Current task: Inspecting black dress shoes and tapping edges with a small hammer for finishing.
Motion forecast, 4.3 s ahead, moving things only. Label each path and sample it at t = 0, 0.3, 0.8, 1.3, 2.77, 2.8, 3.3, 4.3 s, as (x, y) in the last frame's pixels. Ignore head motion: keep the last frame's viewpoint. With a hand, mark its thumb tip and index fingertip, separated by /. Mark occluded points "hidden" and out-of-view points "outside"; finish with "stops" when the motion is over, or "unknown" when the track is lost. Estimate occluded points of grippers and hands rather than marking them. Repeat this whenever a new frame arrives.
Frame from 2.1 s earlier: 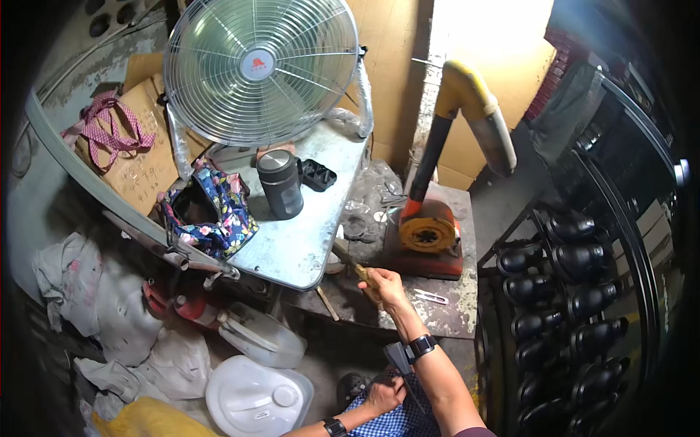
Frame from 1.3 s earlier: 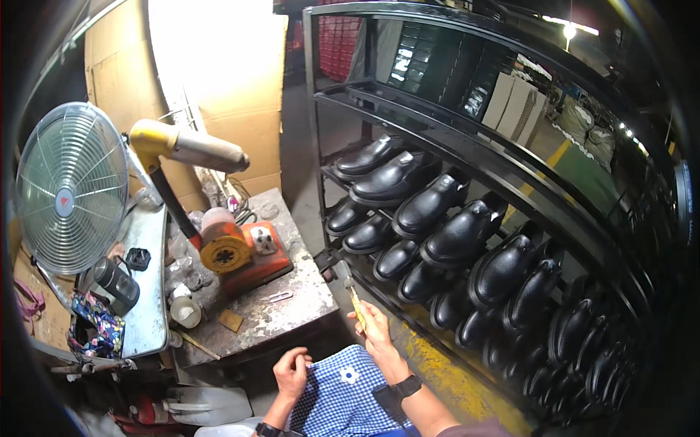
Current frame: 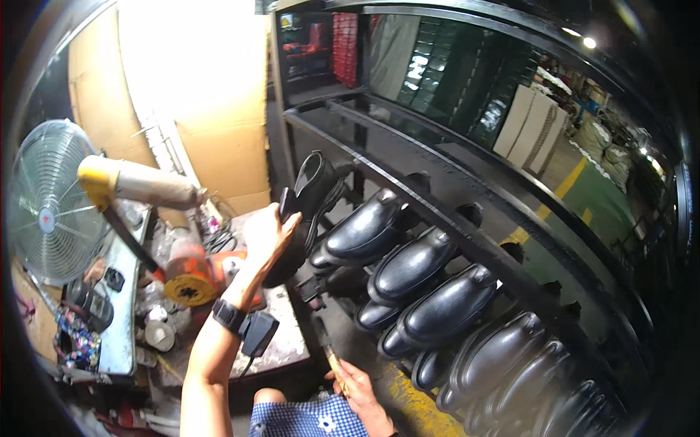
small hammer: (331, 358) (335, 352) (285, 371) (336, 337) (300, 243) (300, 244) (376, 352) (407, 414)
black dress shoe: (303, 216) (267, 300) (266, 316) (278, 298) (240, 223) (238, 225) (281, 321) (270, 391)
left hand: (299, 216)/(281, 214) (251, 303)/(251, 311) (269, 333)/(272, 334) (293, 383)/(303, 378) (324, 412)/(322, 411) (324, 412)/(322, 410) (266, 382)/(269, 378) (247, 373)/(245, 368)
right hand: (338, 369)/(331, 361) (327, 373)/(326, 362) (281, 383)/(310, 354) (300, 339)/(316, 336) (275, 240)/(276, 251) (275, 243)/(276, 254) (341, 364)/(332, 347) (354, 426)/(352, 393)

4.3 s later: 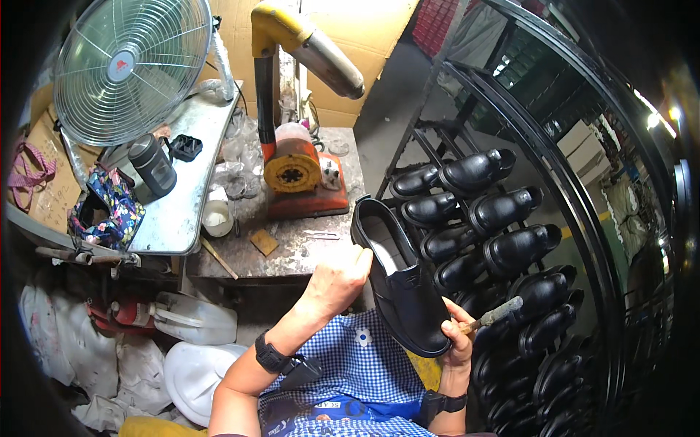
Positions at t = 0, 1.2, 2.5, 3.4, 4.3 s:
small hammer: (489, 318) (446, 309) (442, 315) (447, 264) (402, 159)
black dress shoe: (399, 277) (412, 218) (450, 128) stops
black dress shoe: (477, 170) (477, 170) (458, 176) (391, 222) (361, 131)
left hand: (363, 262)/(366, 255) (391, 235)/(384, 225) (449, 179)/(437, 155) (369, 292)/(371, 285) (376, 326)/(376, 324)
right hand: (447, 325)/(441, 299) (421, 302)/(425, 292) (420, 308)/(430, 299) (405, 263)/(416, 250) (384, 149)/(374, 153)

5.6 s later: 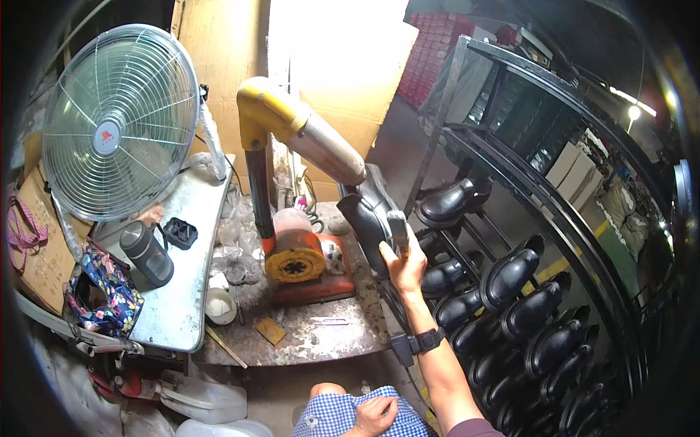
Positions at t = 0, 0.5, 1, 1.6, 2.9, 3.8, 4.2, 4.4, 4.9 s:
small hammer: (399, 237) (432, 280) (495, 343) (483, 329) hidden hidden hidden hidden hidden
black dress shoe: (372, 222) (378, 247) (468, 286) (512, 233) stops
black metal wheeled shoe rack: (547, 273) (547, 273) (547, 273) (547, 273) (544, 297) (549, 285) (560, 282) (553, 282) (559, 285)
left hand: (392, 402)/(391, 403) (391, 404)/(390, 403) (397, 399)/(396, 400) (391, 398)/(391, 399) (503, 332)/(502, 327) (478, 348)/(478, 348) (446, 354)/(449, 355) (450, 351)/(452, 351) (499, 294)/(500, 293)
right hand: (384, 245)/(406, 222) (400, 285)/(419, 263) (459, 329)/(479, 317) (463, 329)/(465, 323) outside/(559, 435) (568, 428)/(568, 421) (573, 430)/(572, 422) (571, 427)/(570, 420) (564, 430)/(566, 423)

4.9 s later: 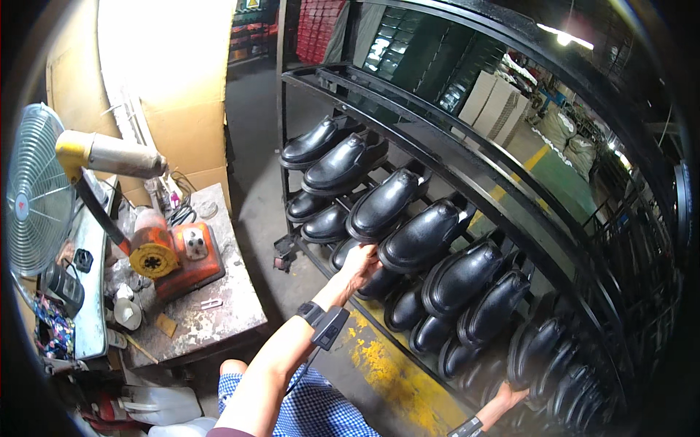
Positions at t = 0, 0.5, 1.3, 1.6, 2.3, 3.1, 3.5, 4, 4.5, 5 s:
small hammer: hidden hidden hidden (524, 397) (444, 239) (375, 328) (286, 246) (246, 203) (244, 214) (229, 198)
black dress shoe: (386, 203) (386, 203) (386, 203) (386, 203) (429, 222) (297, 265) (216, 218) (192, 185) (190, 209) (186, 192)
black metal wheeled shoe rack: (454, 219) (452, 223) (495, 237) (489, 233) stops
left hand: (376, 241)/(380, 240) (387, 246)/(388, 241) (428, 261)/(427, 257) (414, 281)/(416, 278) (295, 372)/(299, 364) (292, 372)/(294, 364) (285, 375)/(285, 366) (280, 374)/(280, 368) stops
right hand: (531, 380)/(532, 371) (533, 383)/(532, 375) (550, 377)/(548, 369) (530, 387)/(523, 383) (426, 240)/(449, 242) (345, 319)/(342, 323) (258, 250)/(259, 263) (220, 206)/(222, 210) (219, 236)/(232, 216) (224, 211)/(234, 180)

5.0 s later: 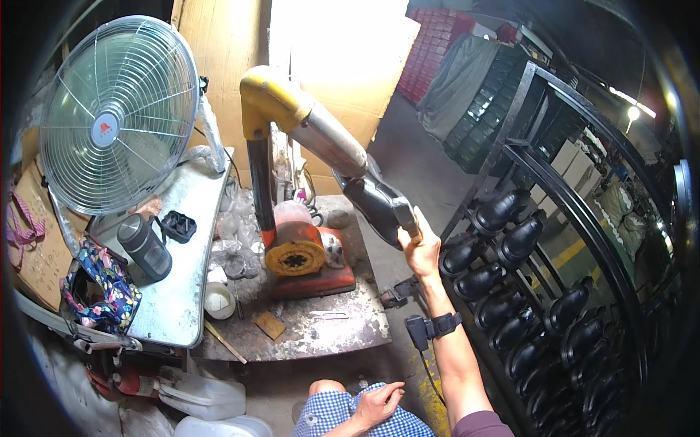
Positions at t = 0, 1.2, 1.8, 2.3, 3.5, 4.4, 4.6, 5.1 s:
small hammer: (408, 222) (462, 386) (533, 359) (542, 310) (516, 366) (423, 245) (418, 232) (418, 231)
black dress shoe: (377, 204) (410, 382) (521, 304) (549, 268) stops
black dress shoe: (568, 308) (568, 308) (568, 308) (568, 308) (501, 307) (373, 210) (371, 200) (364, 208)
left hand: (397, 391)/(401, 384) (370, 350)/(377, 341) (405, 385)/(405, 375) (403, 388)/(405, 384) (413, 392)/(415, 387) (399, 394)/(398, 391) stops
right hand: (399, 233)/(417, 207) (451, 405)/(460, 366) (510, 353)/(509, 350) (536, 303)/(523, 309) (492, 368)/(489, 359) (396, 243)/(391, 239) (391, 228)/(386, 225) (388, 234)/(386, 237)

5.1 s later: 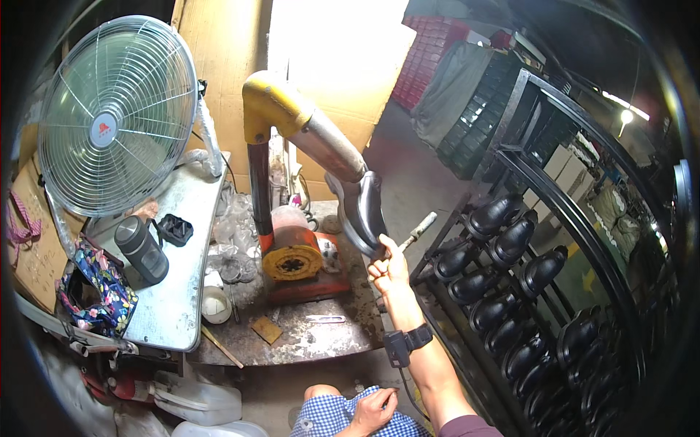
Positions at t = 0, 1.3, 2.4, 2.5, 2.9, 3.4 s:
small hammer: (413, 235) (434, 242) (440, 382) (411, 399) (433, 385) (419, 378)
black dress shoe: (360, 212) (376, 228) (392, 379) (391, 380) (391, 382) (389, 386)
left hand: (396, 396)/(394, 392) (395, 395)/(395, 390) (369, 376)/(380, 379) (370, 376)/(378, 376) (373, 381)/(381, 373) (350, 382)/(376, 375)
right hand: (384, 238)/(382, 241) (402, 261)/(420, 241) (452, 401)/(453, 383) (432, 418)/(428, 403) (447, 404)/(446, 387) (435, 397)/(430, 380)

